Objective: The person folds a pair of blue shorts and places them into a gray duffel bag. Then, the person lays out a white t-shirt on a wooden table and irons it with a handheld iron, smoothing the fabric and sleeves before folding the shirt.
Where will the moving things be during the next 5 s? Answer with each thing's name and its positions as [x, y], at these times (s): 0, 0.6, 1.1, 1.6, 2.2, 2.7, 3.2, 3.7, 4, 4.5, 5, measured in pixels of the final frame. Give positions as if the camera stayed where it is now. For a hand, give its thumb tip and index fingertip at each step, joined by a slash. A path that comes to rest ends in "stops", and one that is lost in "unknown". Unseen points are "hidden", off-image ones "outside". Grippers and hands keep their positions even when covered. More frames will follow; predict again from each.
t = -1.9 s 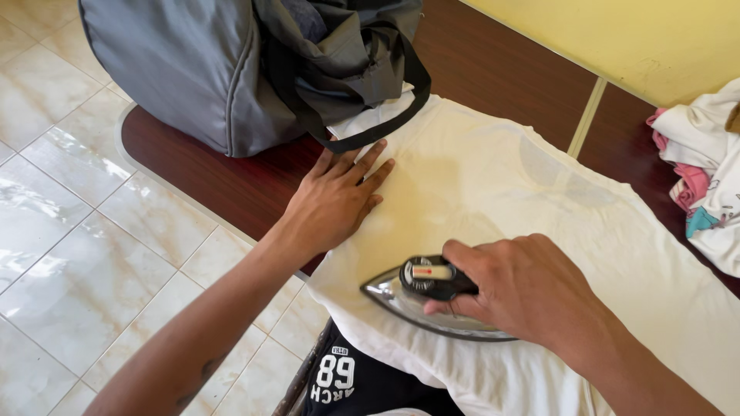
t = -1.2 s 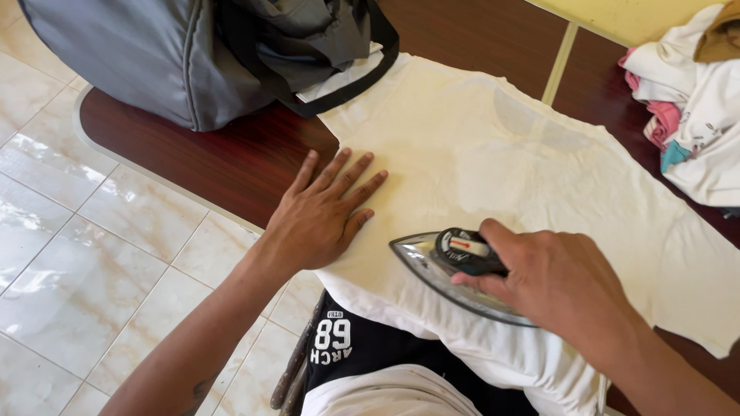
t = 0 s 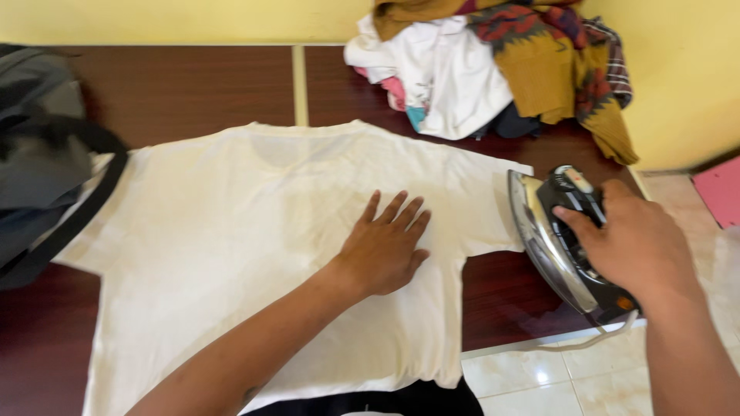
black and chrome iron: [569, 243] [554, 225] [603, 212] [599, 228] stops
white t-shirt: [283, 272] [283, 272] [283, 272] [303, 263] [282, 261] [269, 265] [253, 270] [258, 254] [259, 223] [256, 217] [258, 223]
left hand: [424, 254]/[424, 210] [490, 245]/[474, 189] [473, 199]/[472, 176] [306, 171]/[293, 138] [385, 139]/[397, 157] [293, 140]/[301, 154] [247, 147]/[244, 144] [241, 155]/[218, 118] [225, 103]/[199, 74] [275, 147]/[290, 124] [334, 166]/[349, 156]
right hand: [557, 209]/[609, 213] [552, 185]/[594, 187] [609, 167]/[681, 128] [519, 173]/[551, 165] [381, 173]/[403, 152] [412, 140]/[390, 127] [368, 137]/[377, 131] [312, 139]/[330, 96] [290, 83]/[303, 46] [338, 137]/[353, 128] [408, 260]/[417, 254]

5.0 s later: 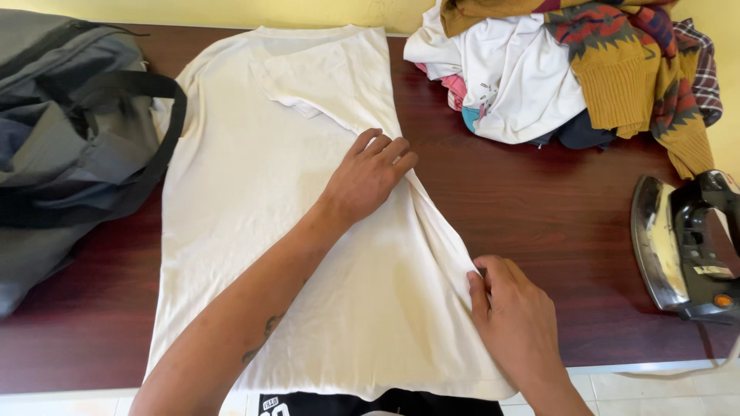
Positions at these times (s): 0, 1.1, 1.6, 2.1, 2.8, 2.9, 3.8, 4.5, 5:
white t-shirt: [306, 220] [270, 220] [277, 231] [281, 223] [286, 222] [288, 219] [295, 197] [295, 180] [303, 195]
left hand: [392, 168]/[409, 159] [374, 364]/[388, 355] [365, 309]/[368, 254] [374, 272]/[359, 208] [319, 146]/[334, 127] [323, 130]/[338, 117] [377, 62]/[384, 44] [397, 67]/[395, 31] [323, 69]/[305, 57]
right hand: [469, 274]/[478, 268] [390, 393]/[398, 383] [403, 327]/[404, 266] [395, 311]/[411, 239] [413, 191]/[419, 189] [401, 190]/[411, 195] [411, 179]/[414, 174] [377, 218]/[401, 158] [388, 59]/[381, 34]

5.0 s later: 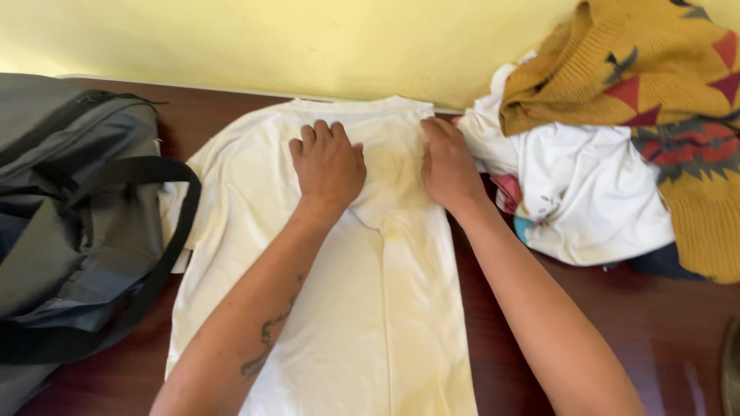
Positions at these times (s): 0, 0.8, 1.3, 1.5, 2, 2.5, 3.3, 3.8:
white t-shirt: [324, 272] [320, 267] [314, 292] [304, 306] [311, 305] [297, 330] [302, 348] [300, 351]
left hand: [360, 150]/[341, 136] [388, 171]/[375, 141] [364, 219]/[362, 179] [344, 289]/[337, 239] [308, 254]/[291, 207] [368, 383]/[349, 373] outside outside
right hand: [430, 145]/[426, 119] [393, 149]/[414, 109] [397, 166]/[408, 126] [385, 273]/[382, 231] [369, 273]/[376, 222] outside outside outside

